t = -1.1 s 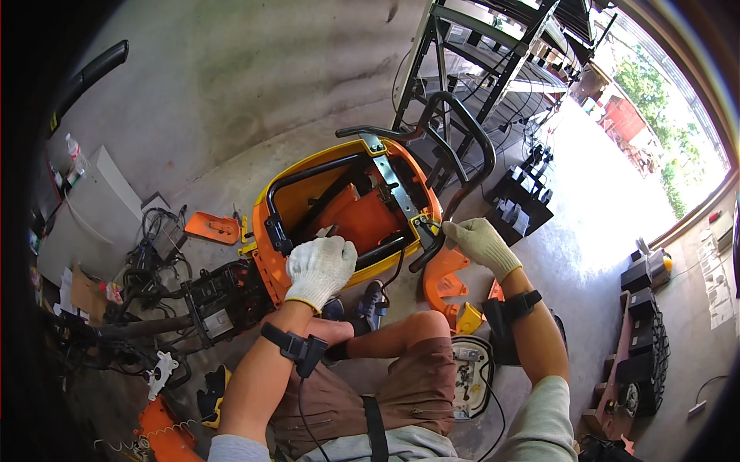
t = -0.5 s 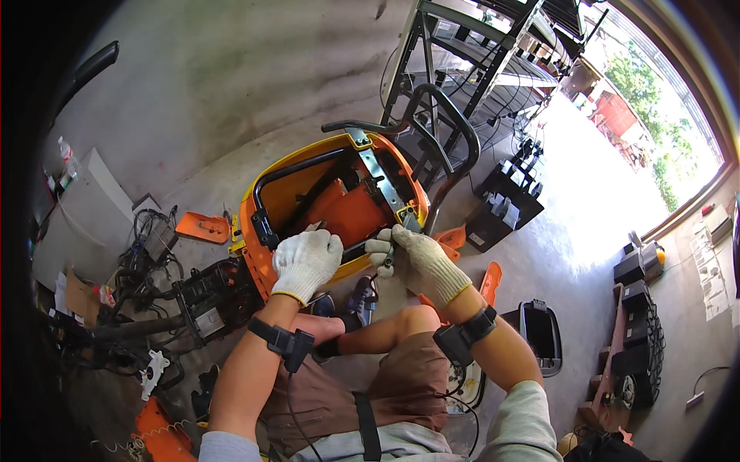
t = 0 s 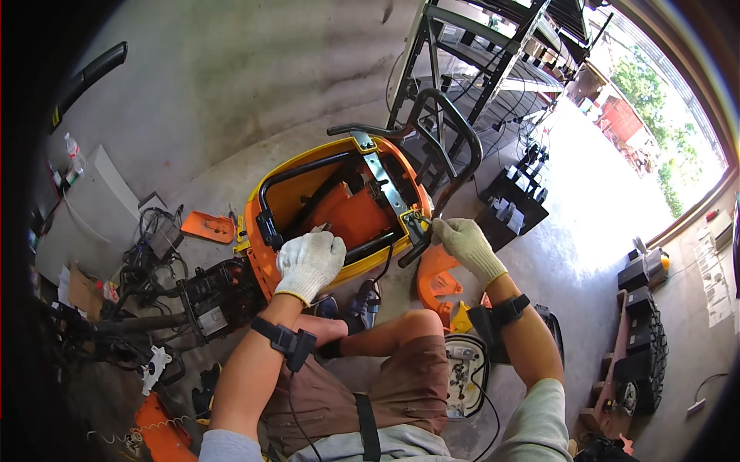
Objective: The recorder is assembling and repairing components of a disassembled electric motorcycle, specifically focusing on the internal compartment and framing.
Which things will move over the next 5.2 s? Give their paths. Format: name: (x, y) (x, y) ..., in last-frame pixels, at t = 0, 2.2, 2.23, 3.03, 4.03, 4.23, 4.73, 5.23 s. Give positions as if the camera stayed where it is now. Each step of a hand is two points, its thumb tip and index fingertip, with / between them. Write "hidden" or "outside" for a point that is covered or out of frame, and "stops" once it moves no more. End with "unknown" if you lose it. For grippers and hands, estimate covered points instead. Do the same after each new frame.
small metal wrench: (430, 223) (426, 220) (426, 219) (431, 229) (415, 226) (417, 225) (423, 219) (428, 217)
left hand: (334, 241)/(327, 250) (334, 241)/(323, 251) (334, 241)/(323, 250) (340, 237)/(330, 248) (387, 265)/(354, 243) (386, 265)/(355, 241) (392, 266)/(358, 249) (395, 265)/(361, 248)
right hand: (436, 223)/(437, 243) (433, 215)/(442, 238) (433, 216)/(442, 238) (440, 226)/(437, 250) (424, 230)/(426, 241) (422, 231)/(434, 235) (428, 220)/(435, 231) (440, 207)/(450, 224)

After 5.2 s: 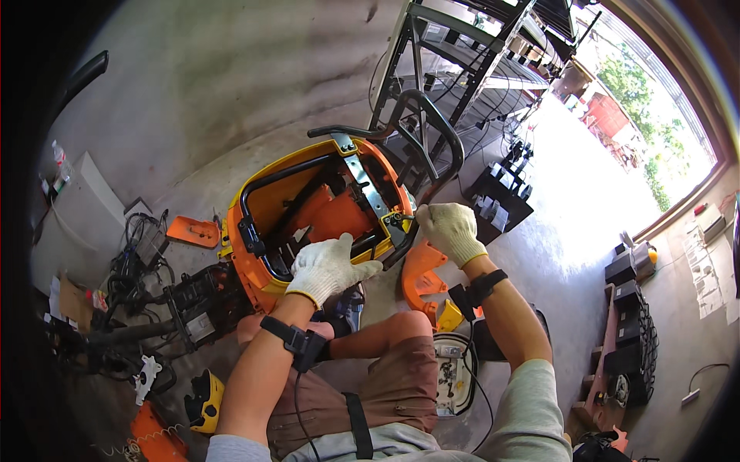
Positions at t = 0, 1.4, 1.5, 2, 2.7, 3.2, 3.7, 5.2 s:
right hand: (422, 208)/(433, 225) (414, 218)/(424, 238) (412, 220)/(424, 238) (413, 224)/(424, 245) (416, 214)/(433, 234) (411, 213)/(431, 227) (412, 214)/(438, 242) (411, 215)/(430, 241)

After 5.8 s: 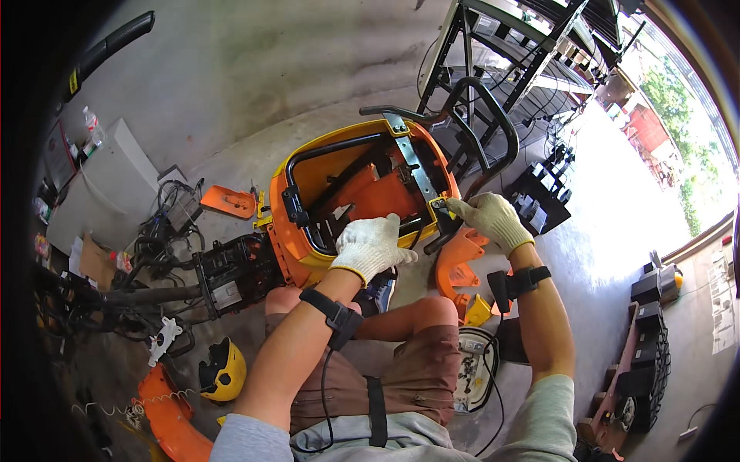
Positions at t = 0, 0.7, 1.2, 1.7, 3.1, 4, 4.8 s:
small metal wrench: (450, 206) (439, 222) (454, 209) (447, 204) (459, 209) stops
left hand: (414, 259)/(386, 233) (413, 258)/(385, 231) (412, 259)/(382, 232) (411, 258)/(383, 232) (421, 254)/(406, 236) (420, 257)/(402, 234) (415, 257)/(392, 237)
right hand: (448, 203)/(470, 221) (441, 231)/(422, 247) (462, 221)/(457, 226) (451, 206)/(462, 217) (461, 210)/(472, 233) (465, 214)/(469, 244) (460, 206)/(476, 224)

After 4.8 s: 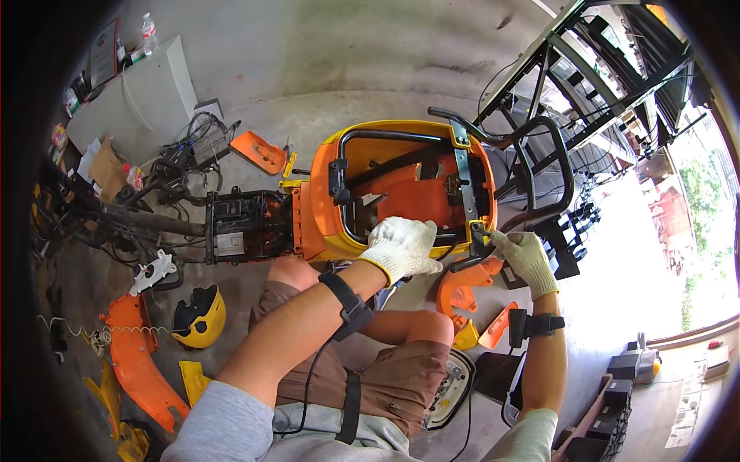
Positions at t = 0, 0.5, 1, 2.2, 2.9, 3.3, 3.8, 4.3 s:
left hand: (436, 269)/(419, 242) (436, 268)/(420, 240) (437, 268)/(421, 240) (443, 268)/(431, 248) (454, 263)/(440, 245) (448, 262)/(436, 247) (436, 264)/(419, 244) (435, 266)/(413, 239)
right hand: (493, 234)/(501, 256) (494, 229)/(509, 248) (496, 225)/(511, 245) (510, 235)/(514, 238) (496, 232)/(509, 234) (493, 226)/(506, 229) (483, 233)/(503, 255) (481, 233)/(501, 246)

